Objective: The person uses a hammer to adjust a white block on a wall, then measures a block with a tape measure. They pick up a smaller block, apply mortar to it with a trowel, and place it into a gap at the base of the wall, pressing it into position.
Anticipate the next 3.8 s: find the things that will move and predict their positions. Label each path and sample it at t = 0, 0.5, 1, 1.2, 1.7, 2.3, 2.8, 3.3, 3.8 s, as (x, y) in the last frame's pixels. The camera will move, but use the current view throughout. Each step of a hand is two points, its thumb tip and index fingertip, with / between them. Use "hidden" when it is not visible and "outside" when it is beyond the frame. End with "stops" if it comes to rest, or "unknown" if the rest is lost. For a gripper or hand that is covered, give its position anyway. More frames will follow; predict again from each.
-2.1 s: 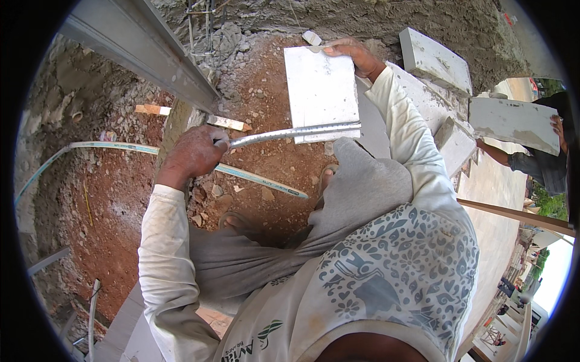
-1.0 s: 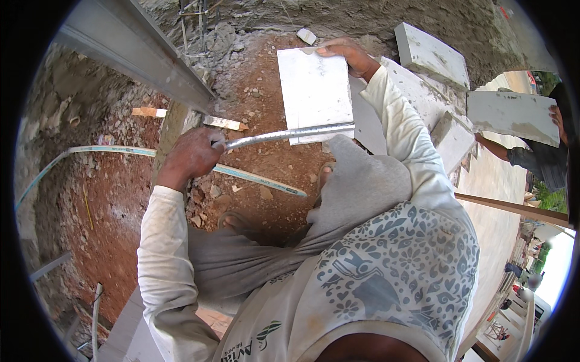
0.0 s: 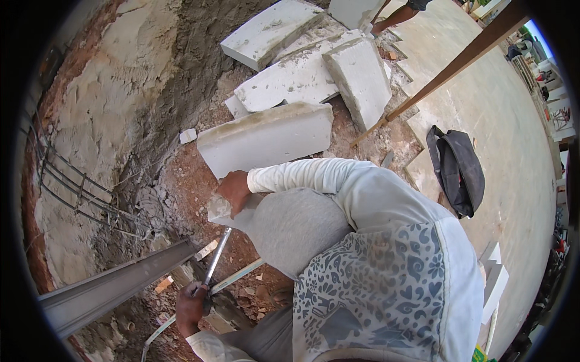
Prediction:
small white concrete block: (225, 211) (227, 213) (209, 221) (208, 222) (206, 226) (240, 213) (246, 207) (219, 240) (243, 350)
tape measure: (203, 297) (198, 289) (190, 278) (188, 275) (192, 277) (199, 255) (228, 269) (261, 282) outside
left hand: (203, 288)/(205, 293) (199, 284)/(199, 288) (189, 263)/(192, 269) (189, 258)/(192, 263) (190, 258)/(194, 262) (203, 260)/(202, 257) (199, 230)/(195, 226) (225, 277)/(225, 266) outside
right hand: (235, 214)/(218, 196) (236, 209)/(211, 201) (209, 205)/(191, 205) (206, 208)/(187, 207) (211, 218)/(193, 217) (244, 221)/(211, 195) (245, 204)/(217, 202) (234, 231)/(193, 242) (247, 350)/outside

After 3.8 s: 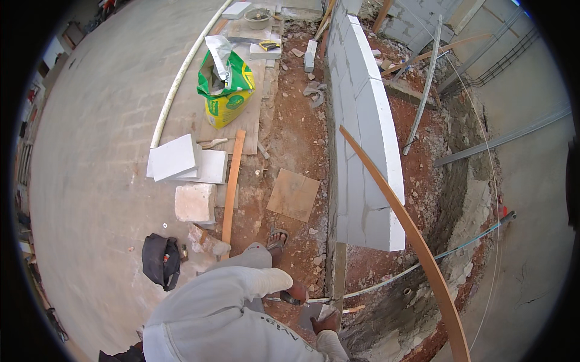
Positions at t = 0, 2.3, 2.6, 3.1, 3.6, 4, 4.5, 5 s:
small white concrete block: (314, 316) outside outside outside stops
tape measure: (290, 297) (259, 43) (271, 28) (259, 51) (253, 54) (258, 46) hidden hidden
left hand: (299, 305)/(301, 303) (264, 39)/(264, 41) (275, 24)/(276, 26) (265, 51)/(265, 52) (257, 53)/(258, 54) (261, 42)/(261, 43) (262, 51)/(263, 53) (258, 51)/(258, 53)
right hand: (310, 320)/(339, 312) outside/(362, 2) outside outside outside outside outside outside

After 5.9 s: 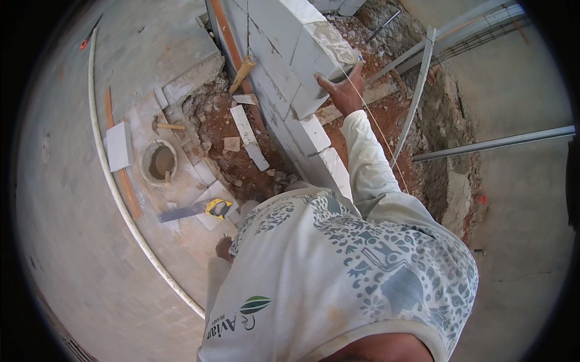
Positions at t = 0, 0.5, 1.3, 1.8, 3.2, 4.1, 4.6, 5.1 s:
small white concrete block: (321, 60) (322, 59) (354, 89) (268, 168) (240, 153) (226, 165) (259, 170) (255, 157)
tape measure: hidden hidden (230, 252) hidden (207, 237) stops
wooden-handled trowel: (168, 175) (168, 175) (168, 175) (168, 175) (168, 175) (168, 175) (163, 165) (177, 159)
left hand: (228, 237)/(230, 236) (231, 232)/(232, 231) (225, 240)/(228, 243) (261, 246)/(255, 250) (207, 233)/(200, 238) (230, 167)/(211, 167) (256, 159)/(244, 153) (262, 164)/(245, 153)
right hand: (318, 77)/(348, 63) (319, 77)/(349, 64) (372, 96)/(366, 94) (282, 161)/(283, 158) (252, 154)/(249, 150) (225, 138)/(225, 129) (159, 163)/(159, 166) (201, 156)/(193, 154)

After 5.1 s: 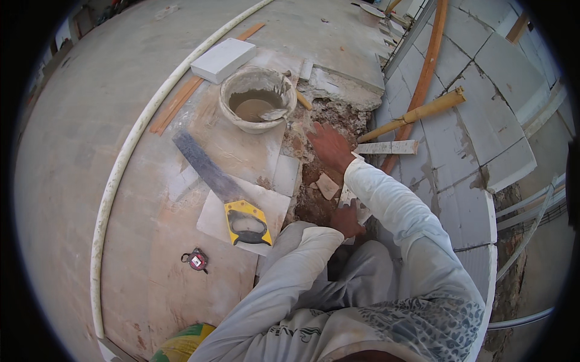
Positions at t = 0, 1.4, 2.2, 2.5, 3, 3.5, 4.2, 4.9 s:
small white concrete block: (361, 215) (355, 218) (356, 218) (359, 216) (365, 212) (367, 213) (351, 226) (352, 223)
wooden-handled trowel: (285, 112) (404, 195) (395, 207) (391, 203) (386, 207) (398, 210) (366, 227) (377, 226)
left hand: (362, 231)/(351, 200) (354, 224)/(354, 197) (352, 222)/(356, 196) (357, 219)/(359, 194) (360, 214)/(365, 189) (361, 219)/(367, 195) (351, 233)/(351, 209) (348, 230)/(352, 207)
right hand: (317, 141)/(310, 130) (395, 221)/(391, 219) (388, 228)/(390, 227) (385, 224)/(386, 225) (380, 227)/(382, 228) (389, 229)/(391, 231) (365, 249)/(371, 244) (369, 245)/(371, 245)

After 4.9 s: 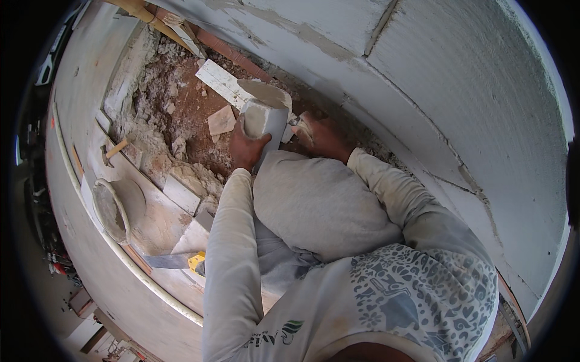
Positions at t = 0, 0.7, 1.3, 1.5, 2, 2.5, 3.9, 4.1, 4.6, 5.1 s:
wooden-handled trowel: (279, 100) (280, 95) (283, 97) (278, 89) (269, 88) (277, 99) (280, 95) (285, 97) (289, 101) (287, 106)
right hand: (294, 130)/(302, 120) (297, 124)/(306, 113) (299, 128)/(308, 116) (295, 125)/(304, 111) (289, 122)/(297, 110) (291, 124)/(299, 112) (296, 129)/(305, 116) (301, 126)/(308, 116) (303, 128)/(310, 118) (306, 134)/(312, 123)

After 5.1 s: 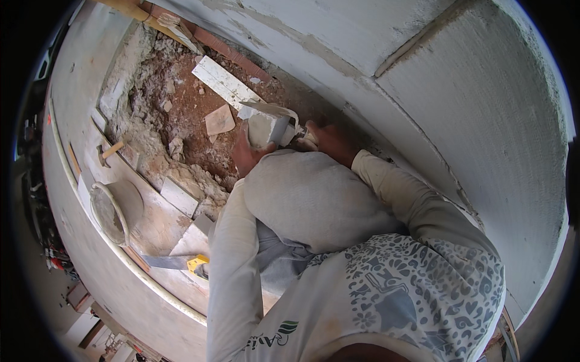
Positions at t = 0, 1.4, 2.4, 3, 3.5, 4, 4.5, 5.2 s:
wooden-handled trowel: (285, 112) (278, 106) (299, 107) (297, 107) (292, 106) (284, 111) (287, 103) (285, 109)

